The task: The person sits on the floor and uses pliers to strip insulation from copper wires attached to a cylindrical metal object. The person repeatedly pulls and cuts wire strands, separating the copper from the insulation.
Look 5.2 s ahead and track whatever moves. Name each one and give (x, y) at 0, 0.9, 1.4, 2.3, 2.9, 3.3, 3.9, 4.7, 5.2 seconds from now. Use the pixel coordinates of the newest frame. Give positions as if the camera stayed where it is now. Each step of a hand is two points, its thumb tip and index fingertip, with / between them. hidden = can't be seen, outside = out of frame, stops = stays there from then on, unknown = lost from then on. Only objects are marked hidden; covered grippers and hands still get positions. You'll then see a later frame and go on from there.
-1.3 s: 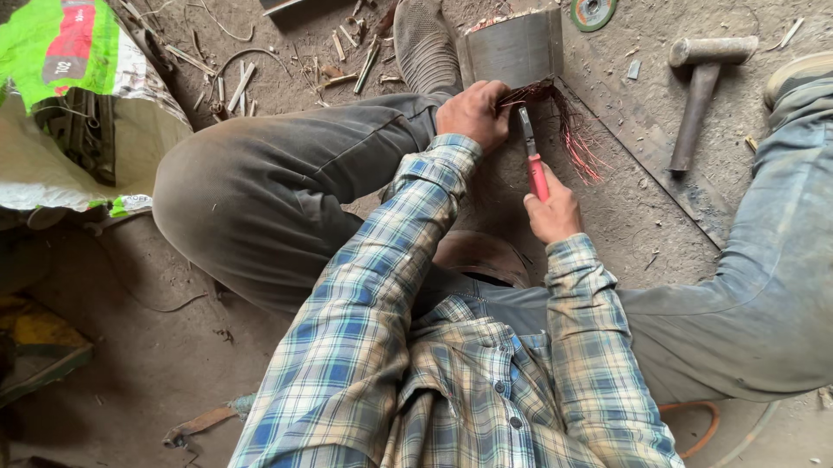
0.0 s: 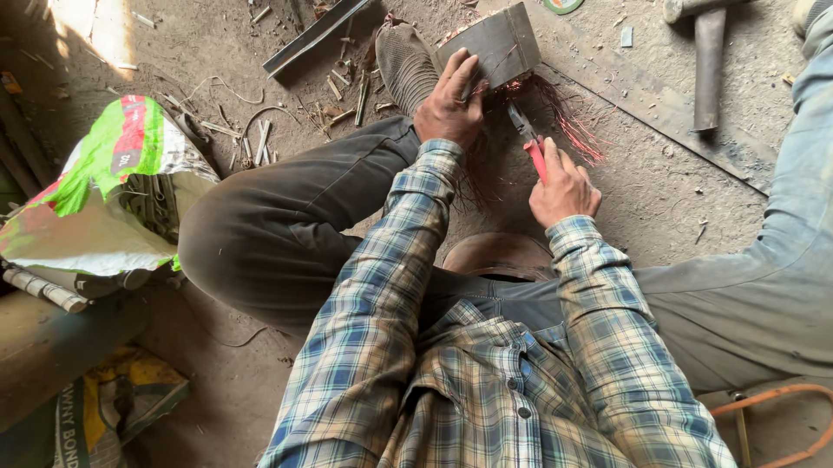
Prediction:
red-handled pliers: (531, 143) (526, 137) (527, 133) (556, 172) hidden hidden hidden hidden hidden
left hand: (480, 85)/(473, 54) (477, 92)/(480, 60) (489, 90)/(489, 43) (424, 34)/(421, 26) (503, 89)/(455, 18) (500, 91)/(452, 19) (489, 98)/(443, 27) (498, 92)/(451, 23) (493, 90)/(455, 23)
right hand: (543, 182)/(550, 137) (542, 176)/(551, 131) (541, 171)/(554, 153) (549, 203)/(567, 186) (510, 92)/(513, 99) (518, 93)/(520, 99) (513, 102)/(513, 111) (509, 92)/(511, 88) (511, 93)/(517, 92)

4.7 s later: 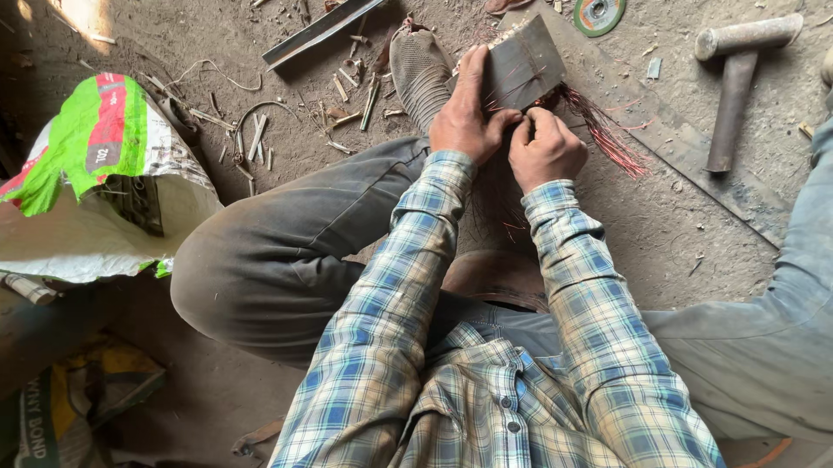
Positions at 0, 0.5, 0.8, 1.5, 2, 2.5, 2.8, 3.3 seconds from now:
cylindrical metal stator with copper wires: (518, 68) (517, 66) (517, 68) (517, 71) (517, 72) (516, 76) (544, 112) (530, 108)
left hand: (517, 117)/(476, 41) (511, 113)/(480, 40) (510, 112)/(479, 40) (513, 107)/(482, 36) (513, 103)/(483, 33) (502, 85)/(474, 28) (532, 90)/(525, 79) (456, 193)/(466, 200)
right hand: (528, 118)/(531, 114) (529, 117)/(536, 118) (529, 118)/(539, 120) (534, 129)/(540, 127) (508, 208)/(506, 202) (514, 274)/(511, 271) (561, 241)/(561, 234) (563, 162)/(568, 133)

